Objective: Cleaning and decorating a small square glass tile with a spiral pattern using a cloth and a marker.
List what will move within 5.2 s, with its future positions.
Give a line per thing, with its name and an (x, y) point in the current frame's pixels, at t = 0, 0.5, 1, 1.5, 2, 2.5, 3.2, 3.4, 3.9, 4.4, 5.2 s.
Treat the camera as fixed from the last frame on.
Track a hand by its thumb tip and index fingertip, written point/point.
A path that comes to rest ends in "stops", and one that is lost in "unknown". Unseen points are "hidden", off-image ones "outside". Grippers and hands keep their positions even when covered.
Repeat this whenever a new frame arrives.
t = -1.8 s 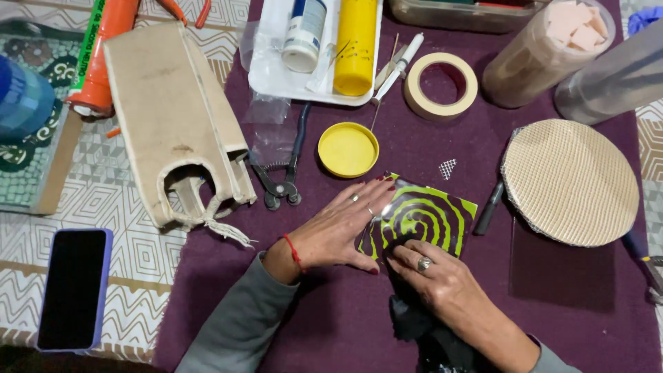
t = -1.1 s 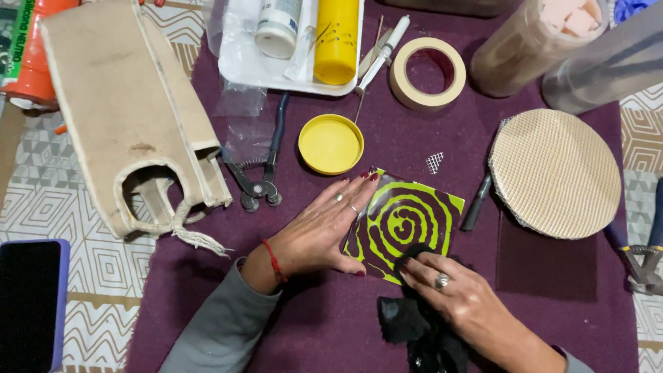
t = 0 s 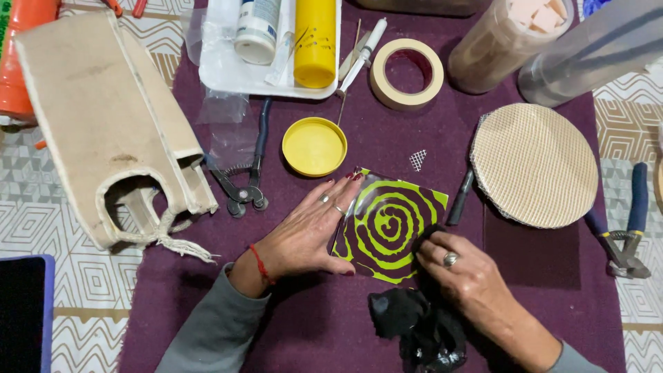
black cloth: (420, 321) (421, 324) (420, 324) (418, 324) (425, 319) (417, 325) (416, 327) (427, 312) (431, 311) (431, 311) (407, 335)
left hand: (347, 272)/(358, 182) (349, 276)/(361, 182) (351, 274)/(361, 181) (352, 274)/(362, 181) (351, 276)/(360, 180) (354, 275)/(359, 179) (350, 274)/(359, 180) (348, 277)/(358, 180) (348, 276)/(357, 180) (357, 282)/(358, 178) (354, 278)/(379, 178)
right hand: (427, 267)/(418, 257) (429, 268)/(421, 255) (421, 270)/(413, 262) (412, 290)/(403, 276) (427, 262)/(416, 249) (400, 292)/(390, 276) (381, 274)/(372, 263) (411, 235)/(400, 224) (424, 226)/(407, 213) (424, 227)/(409, 211) (390, 285)/(380, 269)

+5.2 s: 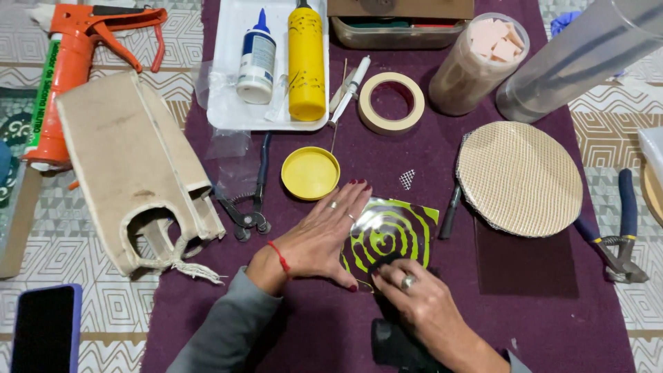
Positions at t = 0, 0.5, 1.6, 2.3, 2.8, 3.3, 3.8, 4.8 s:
square glass tile with green spiral: (388, 243) (379, 255) (387, 248) (391, 249) (390, 251) (389, 252) stops
black cloth: (402, 338) (421, 331) (395, 306) (412, 311) (417, 309) (415, 309) (413, 315) (395, 326)
left hand: (351, 287)/(368, 192) (395, 320)/(347, 249) (376, 297)/(341, 241) (376, 302)/(345, 244) (378, 302)/(346, 245) (378, 303)/(346, 246) stops
right hand: (384, 291)/(374, 276) (417, 261)/(407, 235) (364, 267)/(356, 254) (379, 250)/(366, 236) (382, 241)/(373, 230) (375, 239)/(367, 228) (375, 264)/(361, 245) (368, 293)/(359, 268)

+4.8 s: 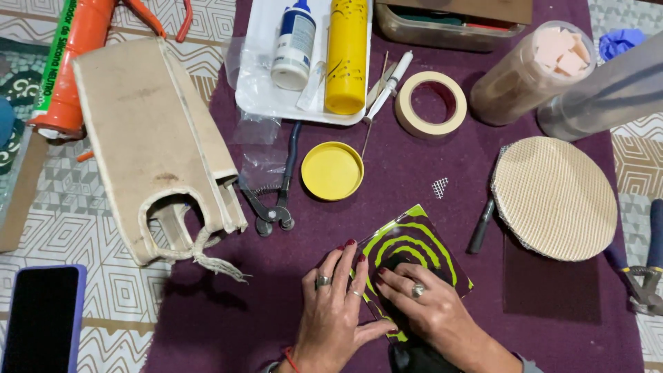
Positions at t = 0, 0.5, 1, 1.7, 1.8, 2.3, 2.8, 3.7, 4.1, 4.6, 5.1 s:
square glass tile with green spiral: (409, 271) (405, 272) (404, 271) (417, 295) (417, 295) (417, 295) (417, 295) (414, 288) (413, 289) stops
black cloth: (416, 352) (455, 336) (467, 327) (446, 332) (441, 340) (447, 370) (369, 351) (388, 362) stops
left hand: (394, 327)/(367, 263) (395, 335)/(369, 274) (391, 348)/(381, 313) (371, 314)/(387, 288) (404, 326)/(430, 289) outside/(424, 372) (330, 300)/(321, 342) (377, 310)/(378, 294) (376, 313)/(379, 300) (368, 323)/(368, 316) (374, 294)/(381, 275)
right hand: (389, 313)/(380, 285) (472, 283)/(476, 264) (484, 305)/(504, 270) (468, 303)/(474, 301) (470, 306)/(468, 300) (437, 331)/(442, 305) (386, 356)/(370, 334) (394, 345)/(398, 339) (397, 344)/(402, 344) (396, 343)/(400, 340) (395, 347)/(403, 346)

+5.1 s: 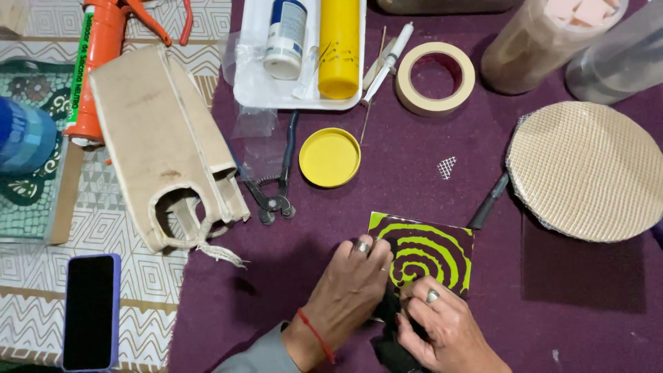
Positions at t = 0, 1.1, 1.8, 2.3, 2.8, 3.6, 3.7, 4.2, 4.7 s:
black cloth: (390, 334) (415, 355) (432, 328) (403, 333) (400, 326) (409, 335) (410, 340) (411, 333) (406, 337)
left hand: (379, 269)/(386, 251) (375, 355)/(404, 331) (410, 354)/(426, 334) (368, 318)/(380, 221) (368, 316)/(382, 221) (371, 316)/(384, 224) (371, 315)/(386, 223) (372, 319)/(386, 226) (374, 319)/(386, 226)
right hand: (401, 321)/(408, 321) (420, 334)/(407, 284) (430, 298)/(439, 286) (402, 298)/(392, 277) (396, 287)/(391, 269) (398, 288)/(387, 267) (398, 293)/(389, 276) (394, 285)/(390, 275) (390, 285)/(389, 284)

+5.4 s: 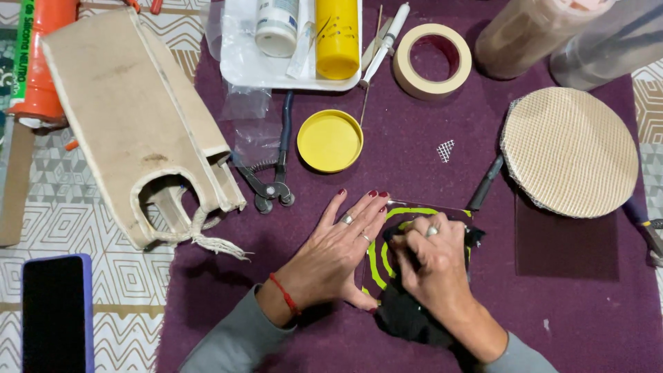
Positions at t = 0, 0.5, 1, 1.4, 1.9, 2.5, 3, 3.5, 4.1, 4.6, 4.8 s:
square glass tile with green spiral: (417, 257) (418, 260) (417, 259) (415, 259) (417, 258) (415, 260) (417, 260) (419, 260) (419, 264) (389, 236) (389, 236)
black cloth: (414, 309) (418, 309) (410, 324) (420, 312) (410, 305) (386, 327) (410, 312) (409, 314) (454, 302) (544, 291) (572, 287)
left hand: (373, 304)/(385, 210) (376, 307)/(383, 210) (374, 306)/(385, 212) (378, 308)/(383, 212) (362, 308)/(383, 210) (368, 306)/(382, 213) (363, 304)/(386, 214) (366, 307)/(385, 214) (383, 322)/(389, 211) (385, 315)/(404, 218) (381, 311)/(402, 217)
right hand: (399, 249)/(400, 248) (400, 244)/(403, 243) (387, 268)/(386, 263) (401, 246)/(408, 250) (395, 240)/(391, 237) (384, 288)/(376, 274) (394, 258)/(394, 258) (392, 255)/(396, 257) (502, 275)/(498, 254) unknown

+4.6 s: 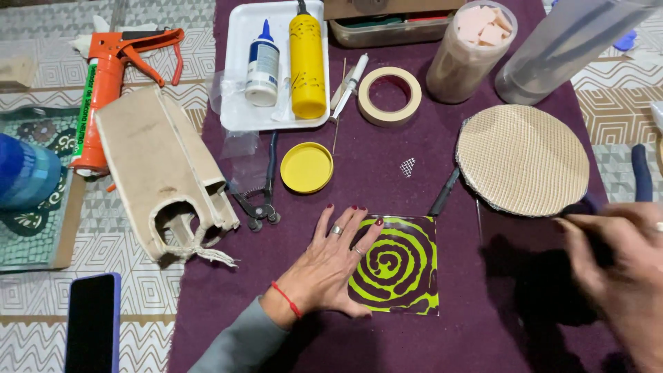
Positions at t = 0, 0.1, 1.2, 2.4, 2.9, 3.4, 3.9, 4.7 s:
black cloth: (524, 291) (550, 286) (540, 264) stops
round yellow lid: (307, 168) (307, 168) (333, 172) (365, 221) (366, 231) stops
left hand: (367, 314)/(375, 224) (364, 311)/(373, 222) (322, 204)/(329, 199) (335, 230)/(344, 205) (336, 243)/(346, 223) (337, 248)/(340, 232) (338, 257)/(345, 205) (339, 258)/(347, 211)

